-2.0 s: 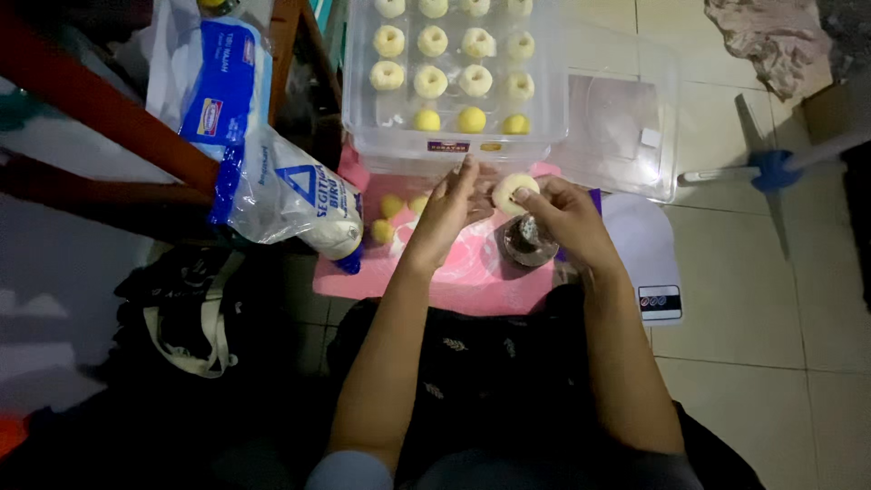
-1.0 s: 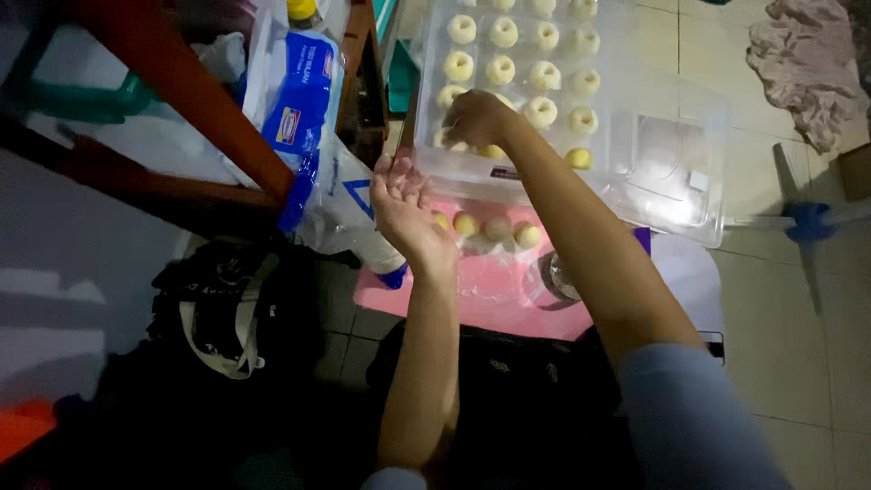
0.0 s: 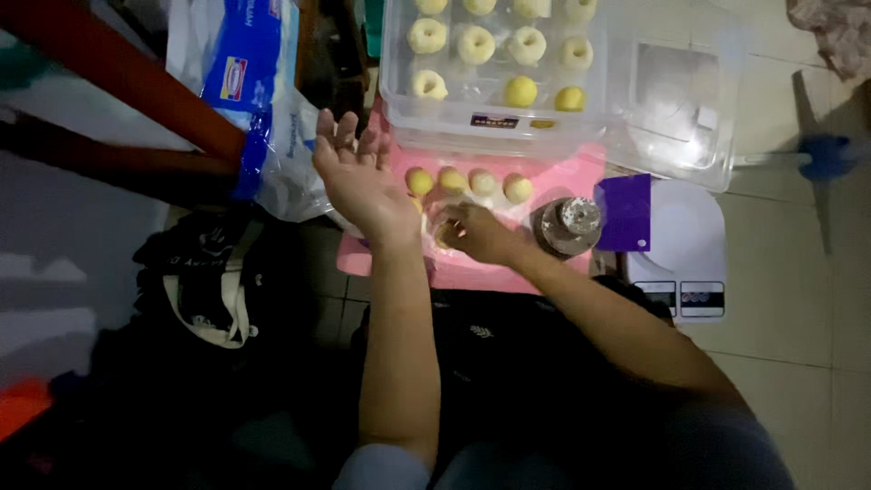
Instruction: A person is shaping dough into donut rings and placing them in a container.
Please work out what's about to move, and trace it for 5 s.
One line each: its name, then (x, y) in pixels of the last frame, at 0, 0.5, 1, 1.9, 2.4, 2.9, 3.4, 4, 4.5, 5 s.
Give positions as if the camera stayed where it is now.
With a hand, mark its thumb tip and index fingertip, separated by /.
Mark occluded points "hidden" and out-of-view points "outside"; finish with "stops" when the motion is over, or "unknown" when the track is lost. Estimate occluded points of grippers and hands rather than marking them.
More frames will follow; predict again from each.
yellow dough piece: (448, 234) (439, 238) (432, 252) (444, 212) (452, 218) (461, 225) (472, 234) stops
small shiny metal press: (578, 216) (578, 216) (578, 216) (578, 216) (578, 216) (578, 216) (578, 216) (470, 222) (463, 226) (473, 221)
left hand: (317, 142)/(325, 117) (337, 134)/(347, 108) (346, 128)/(358, 106) (372, 127)/(387, 112) (380, 121)/(392, 108) (380, 116)/(394, 102) (373, 119)/(389, 100) (400, 116)/(421, 95) stops
right hand: (442, 232)/(437, 228) (426, 239)/(423, 204) (425, 264)/(428, 235) (445, 221)/(450, 197) (453, 227)/(459, 224) (453, 236)/(458, 230) (511, 217)/(494, 213) (475, 239)/(466, 224) (471, 237)/(465, 220) (484, 222)/(492, 212)

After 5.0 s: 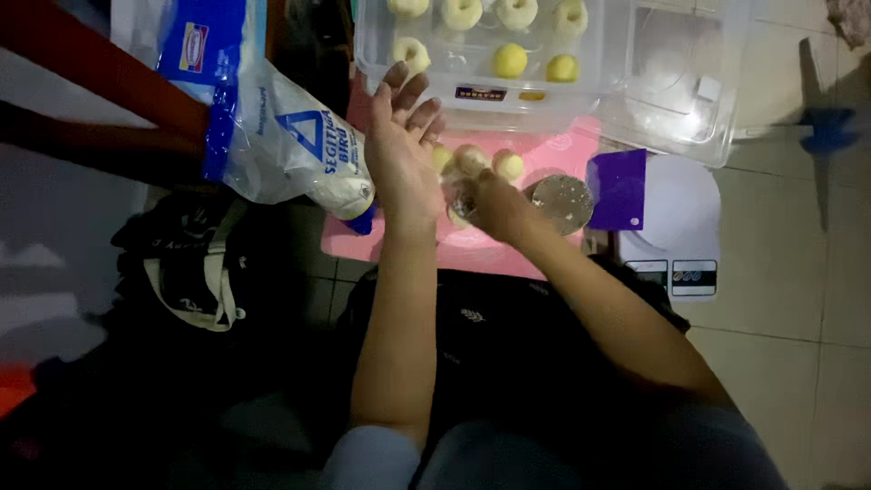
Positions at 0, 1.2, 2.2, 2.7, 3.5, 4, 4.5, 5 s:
small shiny metal press: (463, 201) (454, 194) (462, 207) (454, 206) (458, 210) (461, 212) (451, 209) (509, 200)
right hand: (475, 201)/(483, 191) (464, 205)/(459, 187) (476, 219)/(459, 185) (471, 211)/(454, 211) (531, 211)/(526, 184) (472, 227)/(461, 206) (464, 230)/(453, 206) (545, 195)/(546, 159)

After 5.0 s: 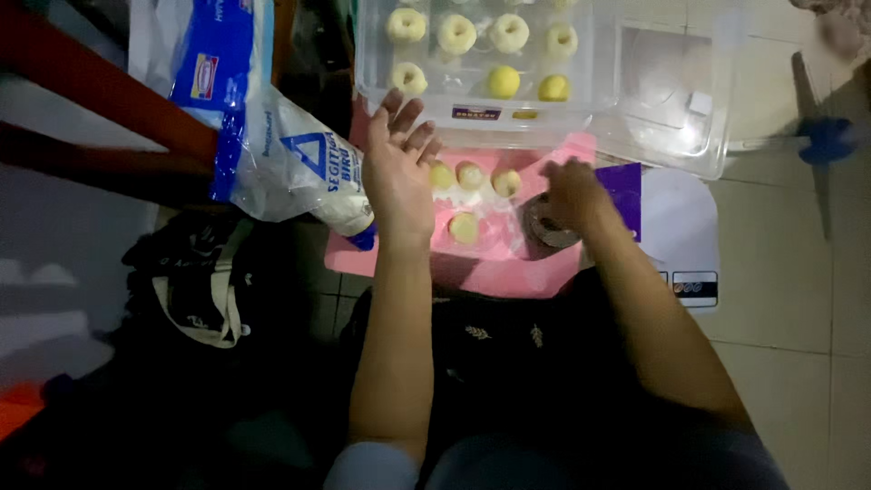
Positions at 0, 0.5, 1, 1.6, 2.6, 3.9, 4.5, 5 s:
yellow dough piece: (464, 227) (459, 233) (510, 154) (510, 153) (502, 160) (528, 162) (520, 147) (531, 145)
small shiny metal press: (507, 214) (568, 204) hidden hidden hidden hidden hidden hidden
left hand: (379, 112)/(398, 94) (381, 113)/(397, 93) (472, 117)/(461, 117) (492, 154)/(482, 155) (485, 161)/(479, 159) (529, 158)/(508, 171) (518, 165)/(509, 151) (515, 161)/(497, 160)
right hand: (543, 208)/(543, 174) (466, 234)/(462, 226) (513, 157)/(509, 134) (508, 153)/(510, 131) (502, 162)/(504, 131) (519, 165)/(518, 170) (520, 162)/(511, 166) (525, 155)/(521, 161)

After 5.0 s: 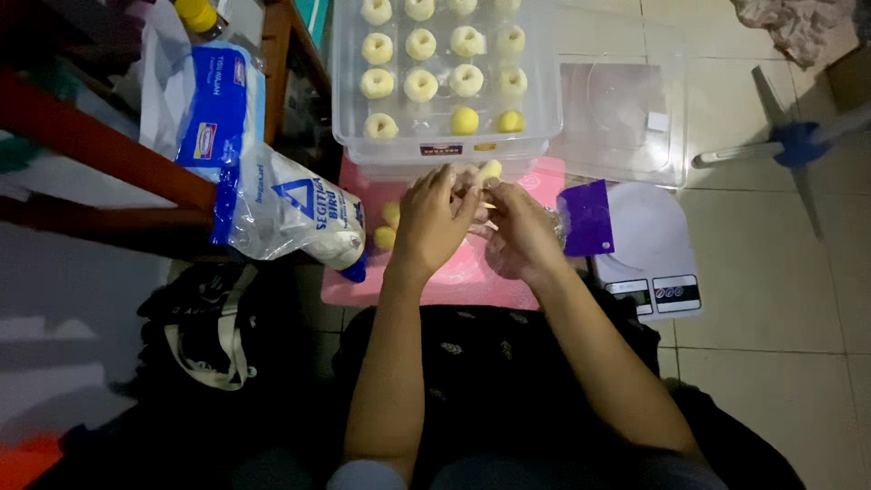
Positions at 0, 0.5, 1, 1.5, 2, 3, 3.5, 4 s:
yellow dough piece: (487, 174) (492, 173) (478, 180) (471, 186) (485, 199) (478, 206) (484, 206) (488, 196)
left hand: (473, 190)/(458, 190) (487, 188)/(471, 176) (490, 196)/(464, 182) (485, 188)/(453, 194) (470, 162)/(466, 197) (444, 164)/(480, 224) (436, 160)/(465, 196) (434, 164)/(453, 176)
right hand: (484, 183)/(482, 189) (486, 177)/(492, 185) (496, 186)/(482, 186) (488, 190)/(476, 200) (541, 170)/(475, 192) (526, 175)/(459, 208) (478, 228)/(476, 228) (483, 199)/(487, 182)

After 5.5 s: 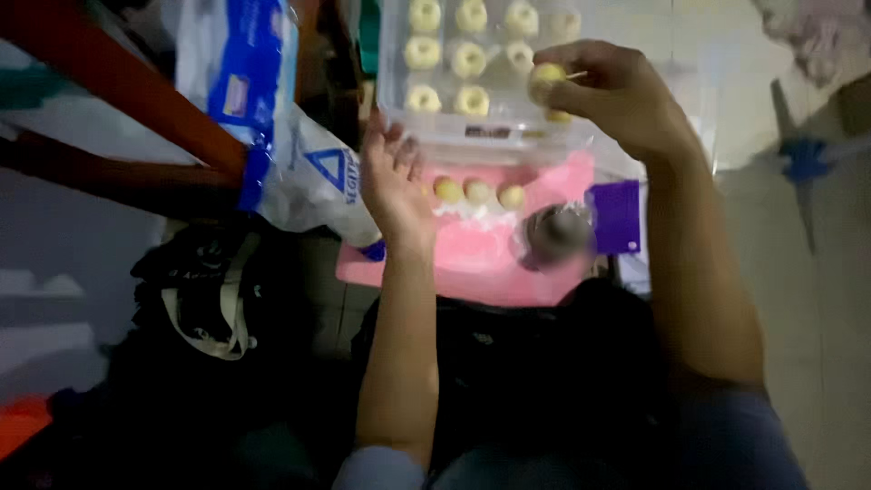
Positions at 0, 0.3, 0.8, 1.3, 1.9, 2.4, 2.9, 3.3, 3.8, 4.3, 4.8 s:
yellow dough ball: (547, 82) (505, 229) (495, 226) (505, 244) (519, 266) stops
purple dough scraper: (618, 218) (618, 218) (618, 218) (618, 218) (618, 218) (610, 219) (510, 204) (469, 225) (462, 218) (453, 224) (442, 233)
left hand: (374, 129)/(380, 116) (395, 136)/(389, 117) (411, 132)/(414, 113) (411, 134)/(417, 118) (412, 136)/(420, 117) (410, 133)/(418, 116) (409, 130)/(416, 114) (411, 130)/(418, 113) (407, 133)/(414, 118) (398, 132)/(412, 116) (393, 132)/(403, 117)
right hand: (544, 86)/(539, 71) (509, 249)/(505, 241) (477, 245)/(488, 243) (487, 228)/(497, 229) (517, 270)/(512, 258) (593, 215)/(643, 202) (509, 220)/(529, 217) (468, 234)/(471, 233) (466, 227)/(463, 226) (466, 231)/(467, 224) (474, 235)/(462, 236)

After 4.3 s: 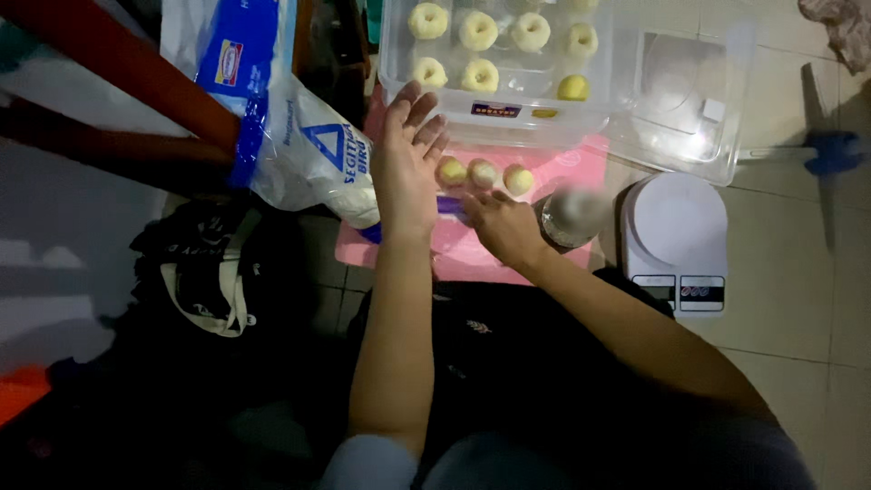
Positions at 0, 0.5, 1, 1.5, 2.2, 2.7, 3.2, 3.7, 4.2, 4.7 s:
purple dough scraper: (455, 206) (442, 214) (452, 218) (443, 224) (495, 212) (475, 200) (460, 205) (621, 176) (622, 205) (622, 205)
left hand: (400, 105)/(415, 87) (394, 104)/(405, 88) (390, 107)/(400, 86) (397, 108)/(405, 88) (406, 107)/(420, 90) (408, 108)/(420, 88) (405, 109)/(415, 89) (404, 116)/(416, 100) (426, 118)/(441, 99) (437, 119)/(447, 100)
right hand: (471, 212)/(472, 205) (478, 217)/(466, 217) (458, 214)/(457, 196) (448, 222)/(449, 204) (505, 205)/(495, 194) (500, 201)/(505, 207) (488, 217)/(491, 222) (642, 177)/(633, 165) (636, 204)/(640, 189) (508, 240)/(520, 238)

